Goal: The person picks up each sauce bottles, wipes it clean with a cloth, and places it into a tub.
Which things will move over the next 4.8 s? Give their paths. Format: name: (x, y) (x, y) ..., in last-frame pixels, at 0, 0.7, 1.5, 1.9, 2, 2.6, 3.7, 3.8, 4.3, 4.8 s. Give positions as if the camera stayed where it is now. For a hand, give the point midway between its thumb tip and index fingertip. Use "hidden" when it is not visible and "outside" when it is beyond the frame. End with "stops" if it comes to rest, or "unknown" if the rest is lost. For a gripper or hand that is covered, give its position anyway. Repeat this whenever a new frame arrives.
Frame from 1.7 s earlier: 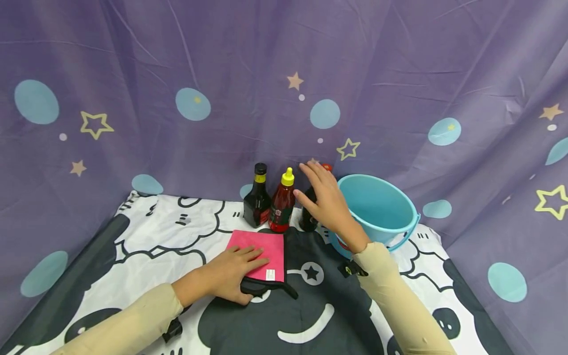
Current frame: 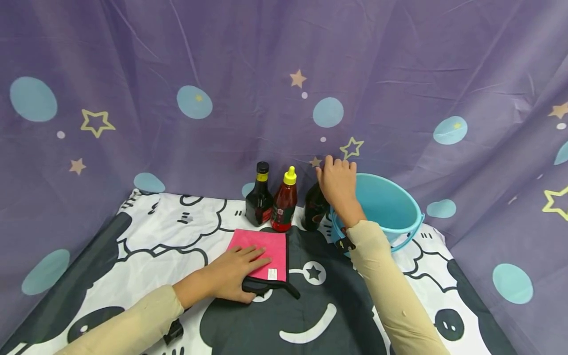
dark glass sauce bottle with red cap: (316, 203) (314, 204) (310, 205) (307, 208) (306, 210) (309, 228) (307, 234) stops
pink cloth with black trim: (260, 257) (260, 257) (260, 257) (260, 257) (260, 257) (260, 257) (259, 255) (258, 255) (257, 253) (257, 246)
right hand: (317, 167) (315, 171) (304, 175) (303, 179) (302, 181) (304, 201) stops

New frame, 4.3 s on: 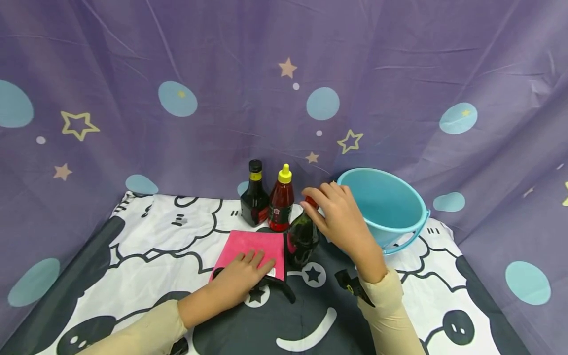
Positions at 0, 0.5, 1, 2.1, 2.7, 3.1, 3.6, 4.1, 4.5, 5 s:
pink cloth with black trim: (253, 255) (252, 249) (252, 218) (280, 200) (278, 205) (277, 206) (275, 209) (273, 211) stops
left hand: (255, 273) (255, 253) (251, 217) (269, 204) (287, 218) (289, 218) (289, 222) (285, 225) (280, 230) (276, 232)

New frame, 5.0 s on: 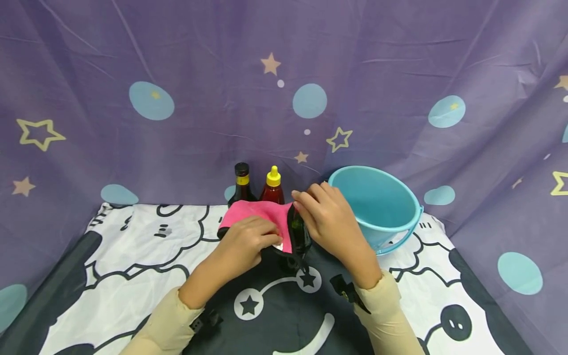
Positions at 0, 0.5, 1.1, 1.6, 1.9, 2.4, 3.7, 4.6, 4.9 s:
pink cloth with black trim: (259, 219) (259, 220) (250, 234) (249, 233) (249, 224) (263, 208) (272, 210) (268, 212) (268, 214)
left hand: (267, 239) (262, 246) (260, 260) (257, 256) (259, 233) (245, 208) (280, 224) stops

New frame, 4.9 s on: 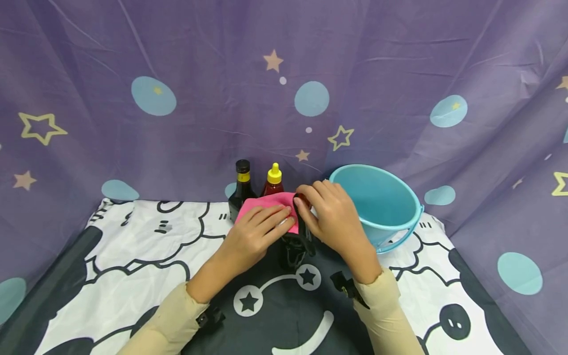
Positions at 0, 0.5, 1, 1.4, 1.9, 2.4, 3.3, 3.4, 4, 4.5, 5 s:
pink cloth with black trim: (269, 211) (266, 213) (265, 213) (262, 214) (258, 215) (254, 221) (253, 234) (253, 234) (252, 230) (264, 205) (276, 213)
left hand: (280, 222) (276, 225) (275, 226) (270, 228) (267, 231) (262, 237) (262, 256) (262, 258) (258, 242) (247, 203) (278, 226)

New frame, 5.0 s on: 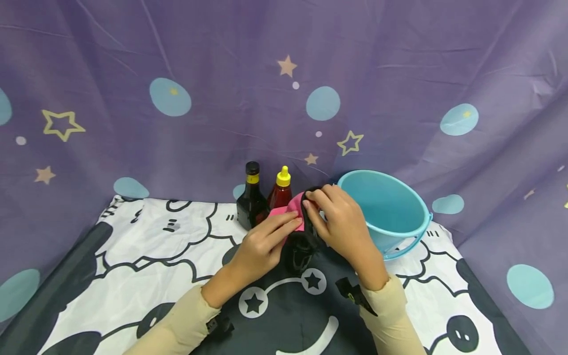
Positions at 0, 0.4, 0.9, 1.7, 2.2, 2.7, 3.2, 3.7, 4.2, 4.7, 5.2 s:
pink cloth with black trim: (286, 214) (289, 215) (283, 215) (280, 216) (275, 218) (272, 219) stops
left hand: (287, 227) (289, 230) (289, 228) (286, 228) (282, 230) (281, 231) (276, 232) stops

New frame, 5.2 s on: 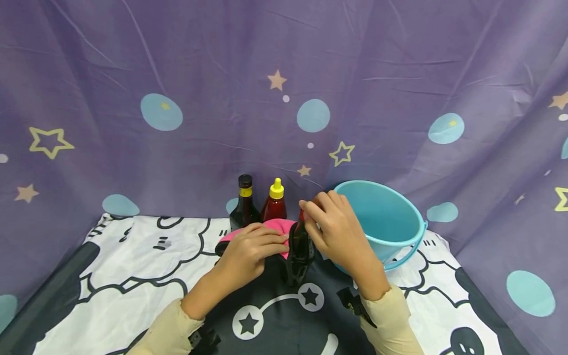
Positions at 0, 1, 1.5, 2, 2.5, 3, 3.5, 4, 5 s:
pink cloth with black trim: (261, 232) (252, 244) (252, 247) (254, 254) (253, 248) (263, 221) (277, 228) (277, 227) (273, 230)
left hand: (269, 245) (264, 255) (265, 259) (265, 274) (261, 254) (246, 215) (283, 241) (282, 243) (277, 245)

